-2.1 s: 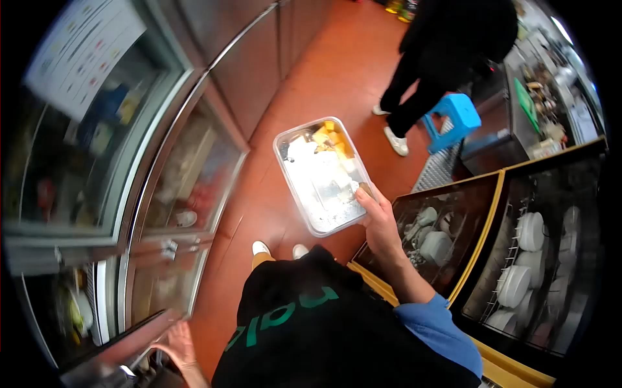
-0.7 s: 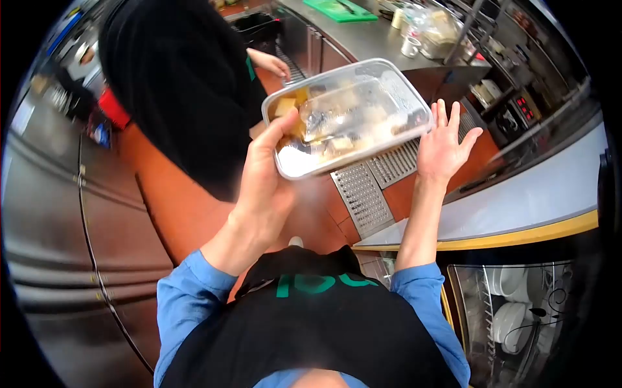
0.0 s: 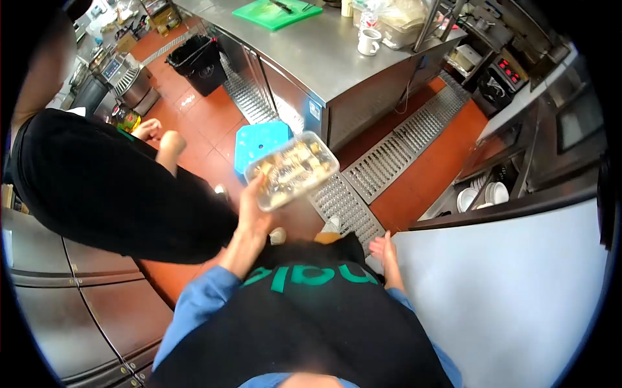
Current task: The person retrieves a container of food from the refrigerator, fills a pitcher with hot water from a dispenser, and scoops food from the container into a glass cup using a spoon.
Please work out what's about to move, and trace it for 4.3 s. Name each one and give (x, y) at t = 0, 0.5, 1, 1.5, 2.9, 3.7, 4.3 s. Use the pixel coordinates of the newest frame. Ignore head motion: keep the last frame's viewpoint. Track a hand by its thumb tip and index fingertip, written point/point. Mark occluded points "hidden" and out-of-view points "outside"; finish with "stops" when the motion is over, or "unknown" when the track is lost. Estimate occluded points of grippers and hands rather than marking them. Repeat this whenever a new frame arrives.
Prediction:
clear plastic food container: (293, 171) (308, 81) (317, 53) (329, 43) (323, 30) stops
clear plastic lid: (293, 169) (308, 80) (317, 51) (330, 41) (324, 28) stops
left hand: (261, 174)/(268, 168) (283, 79)/(291, 79) (297, 50)/(289, 58) (330, 47)/(323, 28) (363, 25)/(355, 21) (369, 19)/(359, 8) (315, 51)/(299, 39)
right hand: (388, 230)/(374, 238) (399, 222)/(388, 230) (408, 218)/(402, 227) (409, 190)/(404, 197) (406, 185)/(400, 193) (403, 182)/(398, 190) (421, 132)/(423, 139)

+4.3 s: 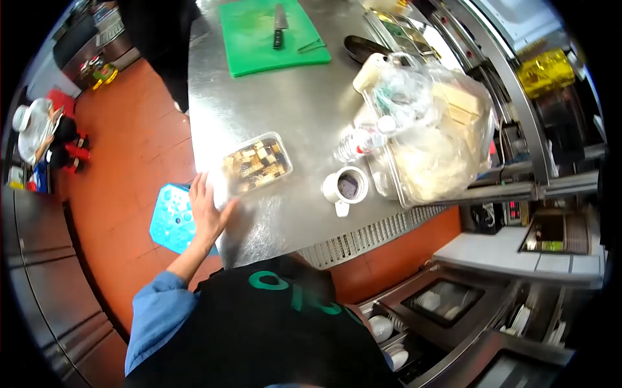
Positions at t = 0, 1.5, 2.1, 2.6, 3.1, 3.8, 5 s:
clear plastic food container: (257, 164) (254, 170) (252, 191) (251, 193) (246, 197) (263, 198) (255, 195)
clear plastic lid: (257, 162) (260, 163) (266, 183) (264, 185) (257, 190) (271, 192) (277, 127)
left hand: (233, 198)/(213, 173) (249, 210)/(210, 190) (250, 214)/(222, 200) (249, 214)/(221, 199) (241, 209)/(225, 201) (219, 213)/(217, 203) (218, 205)/(216, 195)
right hand: (339, 305)/(338, 309) (206, 168)/(223, 161) (205, 190)/(221, 184) (204, 187)/(216, 186) (195, 204)/(213, 198) (207, 211)/(220, 199) (247, 115)/(272, 98)

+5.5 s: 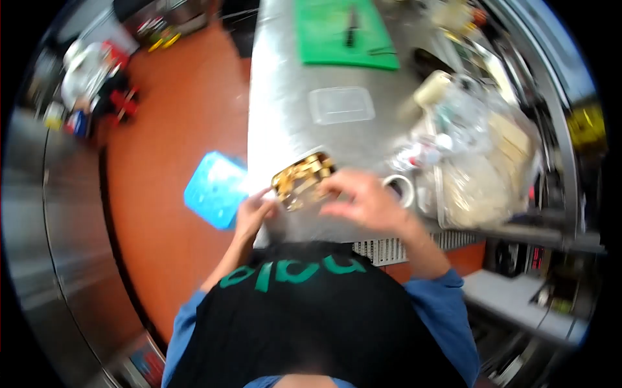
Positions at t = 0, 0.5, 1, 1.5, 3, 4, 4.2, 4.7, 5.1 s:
left hand: (271, 202)/(270, 190) (247, 283)/(259, 278) (207, 357)/(215, 357) (161, 376)/(167, 374) (447, 321)/(445, 317) (508, 304)/(505, 307) (510, 303)/(506, 306) stops
right hand: (322, 212)/(323, 190) (259, 303)/(254, 301) (188, 355)/(190, 351) (166, 354)/(167, 348) (485, 326)/(487, 322) (529, 325)/(529, 327) (523, 328)/(522, 329) (513, 346)/(511, 351) (502, 378)/(495, 385)

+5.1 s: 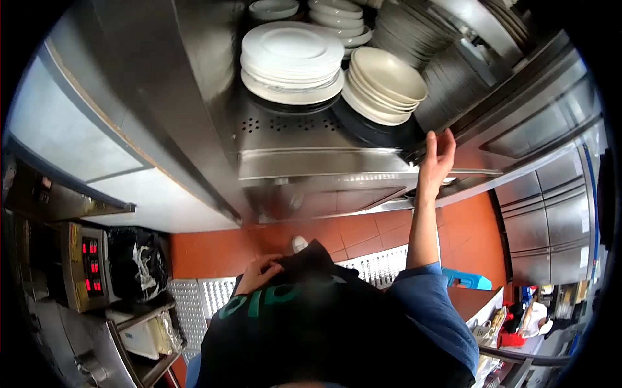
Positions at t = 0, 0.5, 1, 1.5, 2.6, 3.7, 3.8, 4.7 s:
sliding steel cabinet door with window: (525, 121) (464, 112) (404, 99) (381, 98) hidden hidden hidden hidden
left hand: (278, 267)/(280, 255) (295, 259)/(298, 249) (288, 264)/(289, 255) (326, 267)/(328, 260) (418, 186)/(412, 192) (481, 205)/(478, 203) (493, 208)/(490, 207) (566, 306)/(568, 310)
right hand: (431, 133)/(443, 128) (423, 146)/(455, 135) (358, 147)/(391, 121) (332, 164)/(367, 124) (473, 235)/(473, 237) (488, 289)/(485, 293) (491, 281)/(488, 284) (527, 322)/(525, 323)

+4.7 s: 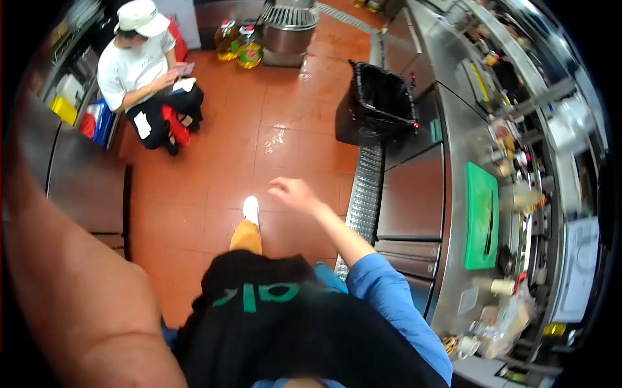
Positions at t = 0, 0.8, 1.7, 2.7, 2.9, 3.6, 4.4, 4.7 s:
right hand: (272, 190)/(272, 185) (396, 49)/(408, 48) outside outside outside outside outside outside

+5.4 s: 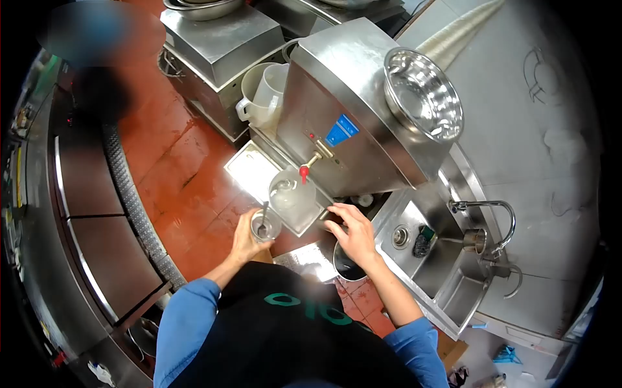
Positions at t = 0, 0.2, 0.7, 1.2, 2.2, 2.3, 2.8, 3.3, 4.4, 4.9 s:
clear glass cup: (264, 225) (270, 192) (286, 177) (290, 171) (301, 178) (296, 179) (271, 187) (225, 207) (183, 147) (197, 150)
metal spoon: (264, 217) (269, 186) (296, 172) (295, 166) (301, 176) (302, 177) (273, 179) (227, 200) (178, 134) (191, 135)
red tap handle: (304, 174) (304, 174) (300, 176) (299, 167) (317, 189) (323, 196) (320, 194) (304, 190) (303, 179) (302, 179)
left hand: (272, 242)/(259, 210) (274, 207)/(263, 180) (296, 187)/(287, 162) (297, 182)/(289, 155) (304, 188)/(295, 163) (301, 189)/(292, 165) (277, 200)/(262, 176) (241, 219)/(214, 196) (191, 163)/(174, 133) (207, 167)/(185, 134)
right hand: (327, 225)/(331, 209) (308, 192)/(313, 186) (296, 193)/(302, 197) (292, 174)/(301, 174) (308, 201)/(314, 195) (315, 208)/(321, 201) (323, 196)/(325, 197) (300, 193)/(302, 192) (299, 179)/(299, 176) (301, 177)/(300, 175)

